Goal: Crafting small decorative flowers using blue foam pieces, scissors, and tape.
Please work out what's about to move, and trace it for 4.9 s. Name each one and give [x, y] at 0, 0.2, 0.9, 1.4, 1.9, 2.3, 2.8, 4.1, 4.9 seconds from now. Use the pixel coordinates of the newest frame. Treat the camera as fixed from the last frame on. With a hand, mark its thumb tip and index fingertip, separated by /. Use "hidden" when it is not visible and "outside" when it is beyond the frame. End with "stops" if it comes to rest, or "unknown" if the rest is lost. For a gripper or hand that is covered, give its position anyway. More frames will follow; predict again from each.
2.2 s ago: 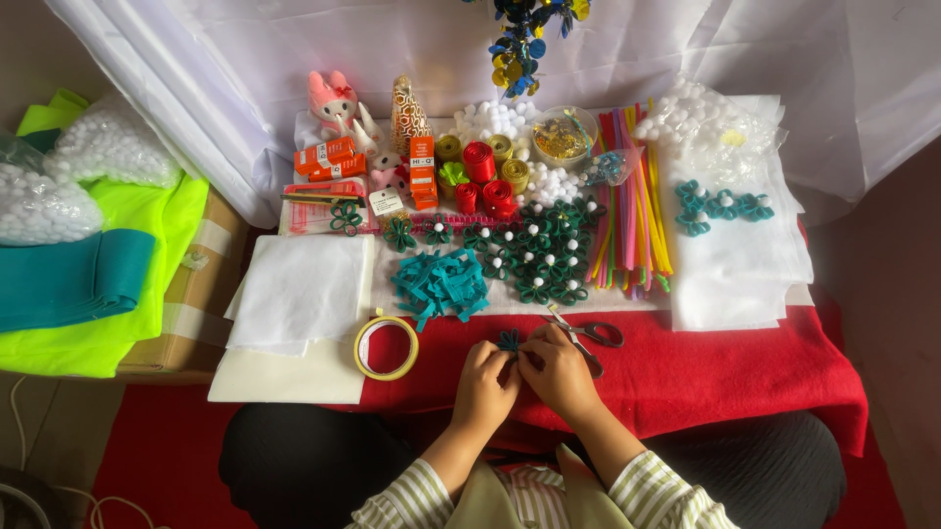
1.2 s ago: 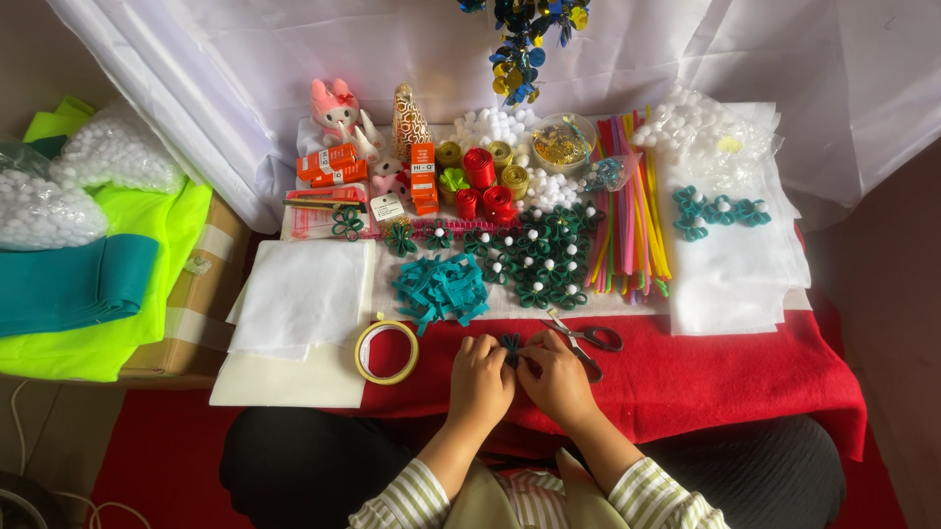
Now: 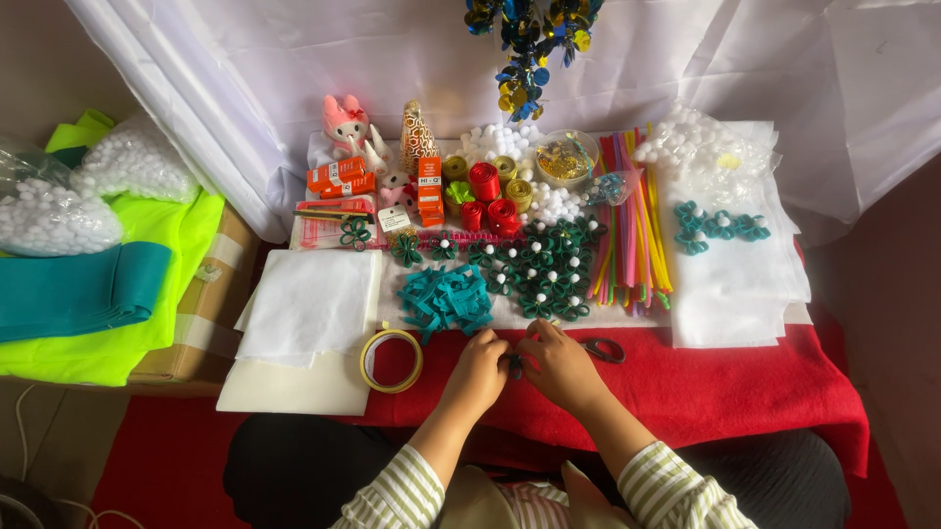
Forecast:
left hand: [503, 361]/[508, 358] [503, 360]/[507, 360] [497, 366]/[507, 365] [505, 353]/[509, 346] [499, 370]/[504, 370] [504, 370]/[503, 372] [502, 370]/[505, 372] [499, 344]/[505, 352] [477, 324]/[532, 331]

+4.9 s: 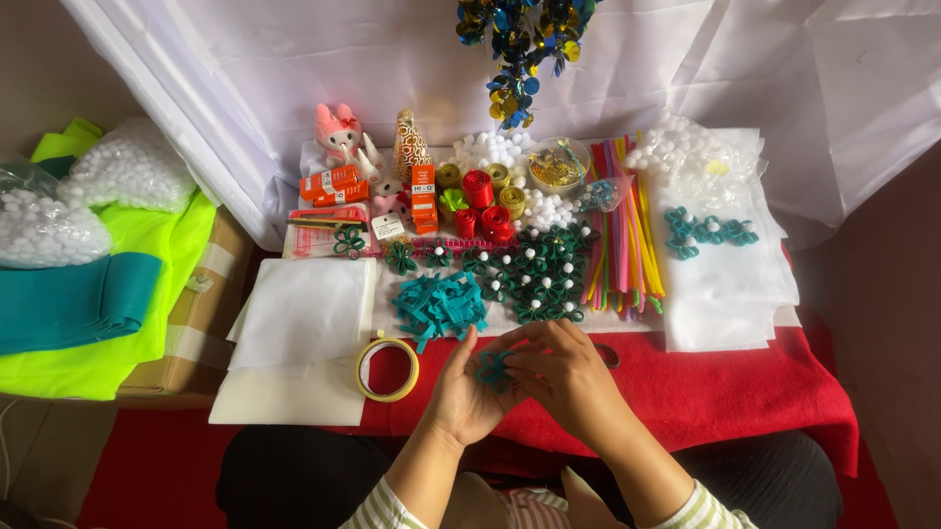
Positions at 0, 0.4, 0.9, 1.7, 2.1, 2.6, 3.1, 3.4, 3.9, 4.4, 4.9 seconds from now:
teal foam flower: [493, 369] [492, 370] [492, 371] [494, 370] [492, 368] [491, 371] [491, 371] [492, 371] [492, 368] [504, 364] [530, 373]
left hand: [472, 327]/[526, 334] [474, 335]/[526, 318] [473, 341]/[519, 318] [470, 345]/[516, 319] [459, 352]/[506, 318] [462, 360]/[506, 318] [458, 361]/[508, 319] [460, 365]/[510, 320] [465, 365]/[511, 319] [452, 358]/[487, 315] [517, 393]/[509, 373]
right hand: [514, 376]/[506, 365] [526, 376]/[521, 360] [499, 392]/[492, 374] [498, 396]/[495, 379] [500, 391]/[499, 372] [503, 390]/[498, 369] [503, 392]/[494, 368] [503, 395]/[494, 371] [503, 390]/[496, 368] [517, 381]/[510, 366] [544, 378]/[544, 363]

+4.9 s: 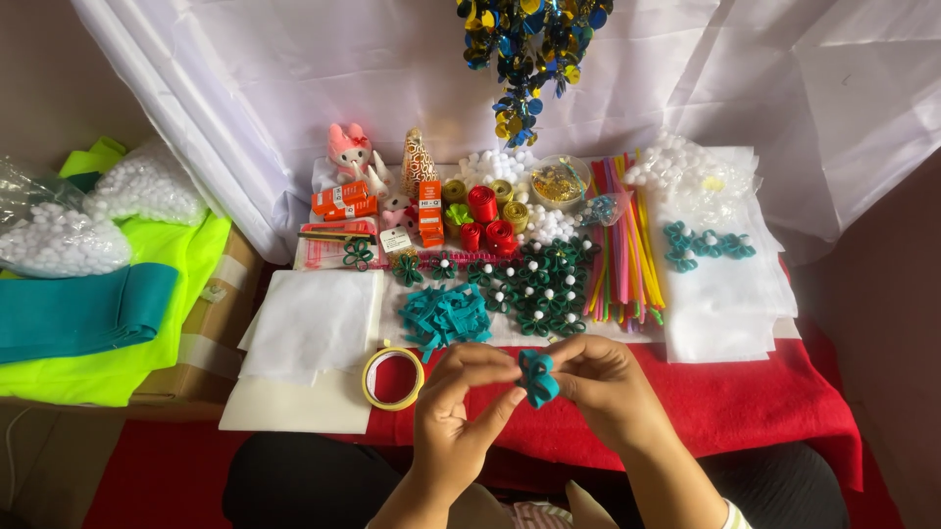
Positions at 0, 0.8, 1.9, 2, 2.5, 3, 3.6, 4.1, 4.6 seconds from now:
teal foam flower: [537, 378] [536, 387] [507, 383] [500, 386] [505, 384] [508, 385] [522, 366] [520, 376] [520, 376]
left hand: [524, 396]/[516, 376] [530, 397]/[509, 329] [475, 347]/[526, 335] [479, 348]/[527, 337] [491, 363]/[528, 325] [491, 360]/[531, 321] [507, 374]/[499, 363] [512, 377]/[510, 370] [506, 378]/[492, 359]
right hand: [550, 383]/[549, 368] [549, 389]/[551, 373] [524, 398]/[508, 372] [515, 399]/[500, 377] [533, 378]/[527, 358] [534, 386]/[524, 367] [546, 371]/[545, 359] [569, 351]/[573, 350] [565, 360]/[560, 346]

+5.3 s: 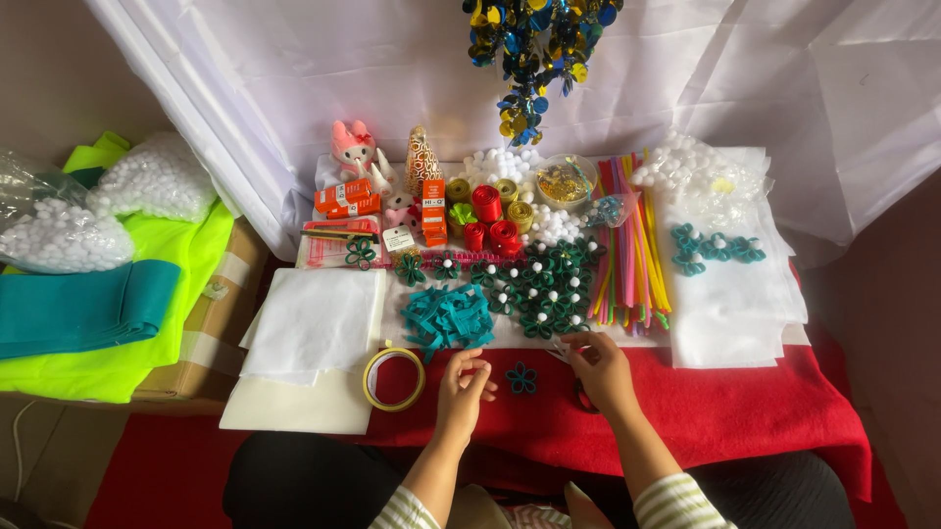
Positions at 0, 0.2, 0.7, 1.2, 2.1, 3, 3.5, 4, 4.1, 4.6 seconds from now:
small piece of yellowish tape: [557, 342] [546, 346] [532, 388] [530, 388] [539, 417] [522, 376] [502, 357] [493, 351] stops
left hand: [486, 370]/[481, 351] [499, 369]/[503, 349] [521, 402]/[528, 387] [528, 403]/[523, 389] [533, 431]/[533, 422] [521, 386]/[523, 378] [497, 366]/[501, 361] [489, 359]/[491, 357] stops
right hand: [570, 355]/[563, 344] [580, 378]/[554, 349] [585, 440]/[538, 389] [588, 453]/[530, 398] [551, 428]/[544, 420] [558, 343]/[551, 339] [562, 235]/[565, 227] [560, 225]/[567, 219] [561, 221]/[572, 213] [570, 253]/[565, 239]

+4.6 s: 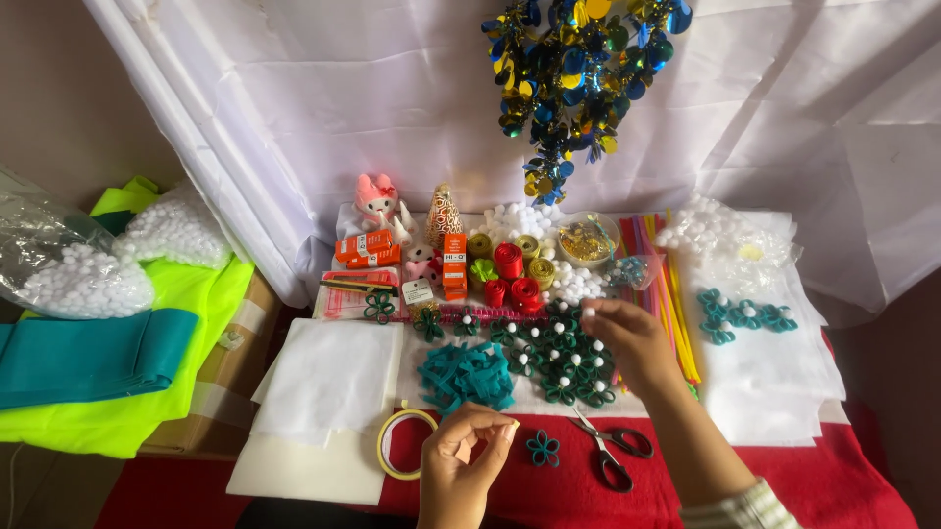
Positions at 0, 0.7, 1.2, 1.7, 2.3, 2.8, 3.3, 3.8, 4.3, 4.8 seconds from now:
small white pom-pom: [590, 312] [576, 515] [576, 519] [586, 521] [622, 512] [614, 519] [608, 518] [599, 510] [595, 506] [564, 447]
small piece of yellowish tape: [515, 425] [567, 515] [569, 521] hidden hidden outside outside [599, 526] [595, 516] hidden
left hand: [512, 433]/[515, 430] [561, 525]/[563, 519] outside/[565, 528] outside outside/[621, 522] outside outside outside outside [531, 452]/[538, 441]
right hand: [592, 323]/[587, 306] outside/[581, 513] outside/[582, 523] outside outside outside/[635, 515] outside/[625, 514] outside/[617, 510] [608, 517]/[608, 508] [579, 455]/[574, 443]

